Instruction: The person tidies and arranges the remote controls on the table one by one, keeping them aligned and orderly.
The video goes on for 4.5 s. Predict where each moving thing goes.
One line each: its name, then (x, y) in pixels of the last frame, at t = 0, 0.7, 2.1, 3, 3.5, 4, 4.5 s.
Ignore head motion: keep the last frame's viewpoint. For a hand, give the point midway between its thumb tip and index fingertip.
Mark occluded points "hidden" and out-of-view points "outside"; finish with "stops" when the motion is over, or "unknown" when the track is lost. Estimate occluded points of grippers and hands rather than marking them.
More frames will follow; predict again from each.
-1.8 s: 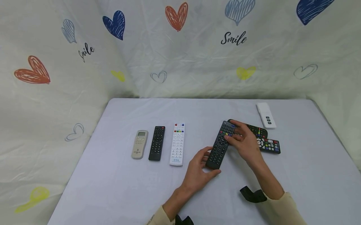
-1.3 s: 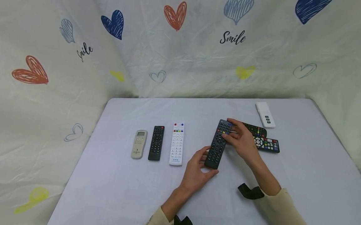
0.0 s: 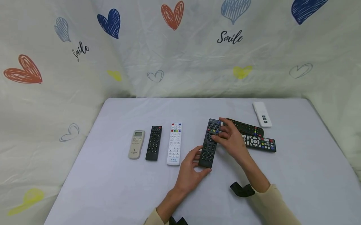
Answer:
black rectangular remote with small buttons: (210, 143) (208, 142) (201, 143) (197, 144) stops
left hand: (212, 158) (210, 157) (205, 158) (201, 159) stops
right hand: (220, 127) (217, 127) (210, 127) (206, 127) stops

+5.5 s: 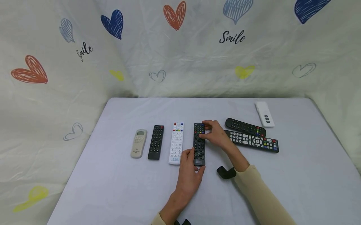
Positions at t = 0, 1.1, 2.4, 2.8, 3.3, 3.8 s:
left hand: (204, 158) (203, 156) (214, 151) (217, 151) (220, 150) (222, 149)
right hand: (206, 128) (212, 126) (233, 127) (238, 129) (244, 129) (249, 131)

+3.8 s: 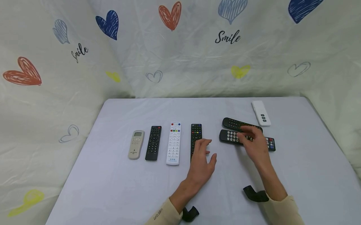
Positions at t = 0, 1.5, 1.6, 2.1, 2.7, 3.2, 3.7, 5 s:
left hand: (219, 148) (226, 149) (227, 148) (228, 145) (230, 142) (231, 141) (230, 143) (231, 146)
right hand: (246, 131) (268, 136) (269, 137) (274, 141) (277, 143) (278, 142) stops

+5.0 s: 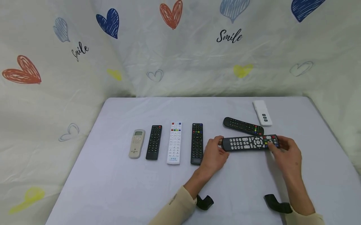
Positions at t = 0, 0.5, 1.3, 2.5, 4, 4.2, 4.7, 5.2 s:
long black remote with white buttons: (250, 143) (253, 142) (251, 144) (243, 146) (232, 149) (230, 151) (227, 150) (226, 151)
left hand: (232, 146) (236, 149) (239, 159) (240, 161) (236, 163) (234, 164) (232, 165) (231, 165)
right hand: (282, 141) (281, 135) (275, 128) (261, 125) (241, 127) (237, 128) (233, 127) (231, 129)

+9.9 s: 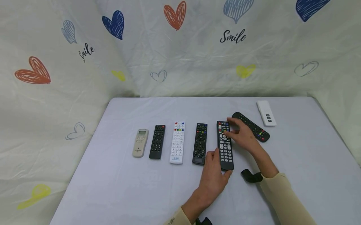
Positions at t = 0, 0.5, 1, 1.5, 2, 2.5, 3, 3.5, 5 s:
left hand: (230, 160) (230, 160) (232, 154) (237, 149) (242, 142) (241, 136) (242, 131) (245, 127) (247, 121)
right hand: (231, 126) (232, 126) (237, 126) (250, 125) (255, 128) (261, 129) (264, 132) (265, 134) (271, 135)

